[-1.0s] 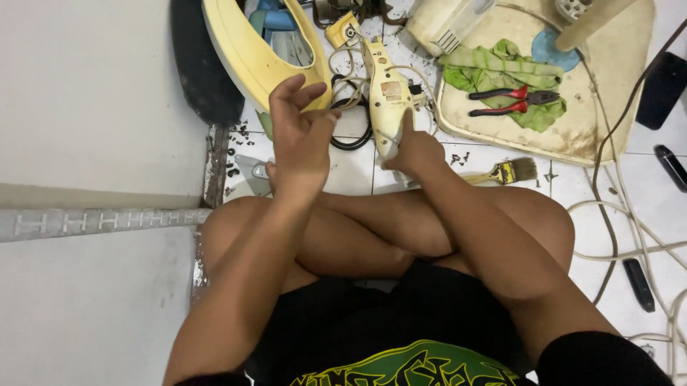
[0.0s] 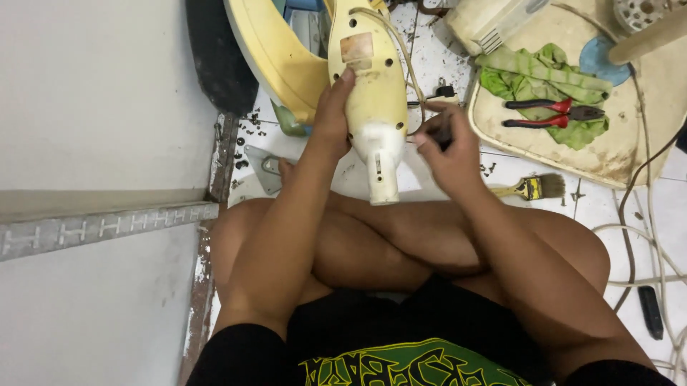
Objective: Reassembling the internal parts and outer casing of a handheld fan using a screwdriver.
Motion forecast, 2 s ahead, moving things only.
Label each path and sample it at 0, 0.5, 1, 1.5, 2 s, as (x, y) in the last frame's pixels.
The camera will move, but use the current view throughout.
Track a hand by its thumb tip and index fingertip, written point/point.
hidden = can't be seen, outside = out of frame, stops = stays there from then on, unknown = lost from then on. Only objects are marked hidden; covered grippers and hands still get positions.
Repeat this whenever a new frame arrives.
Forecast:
black-handled screwdriver: (443, 131) (443, 126) (444, 117) (436, 142) (437, 134)
left hand: (348, 75)/(356, 75) (340, 74)/(364, 73) (336, 75)/(358, 71) (326, 76)/(345, 65) (349, 83)/(352, 65)
right hand: (417, 140)/(427, 107) (421, 136)/(420, 113) (451, 141)/(452, 108) (452, 162)/(441, 137) (443, 158)/(430, 134)

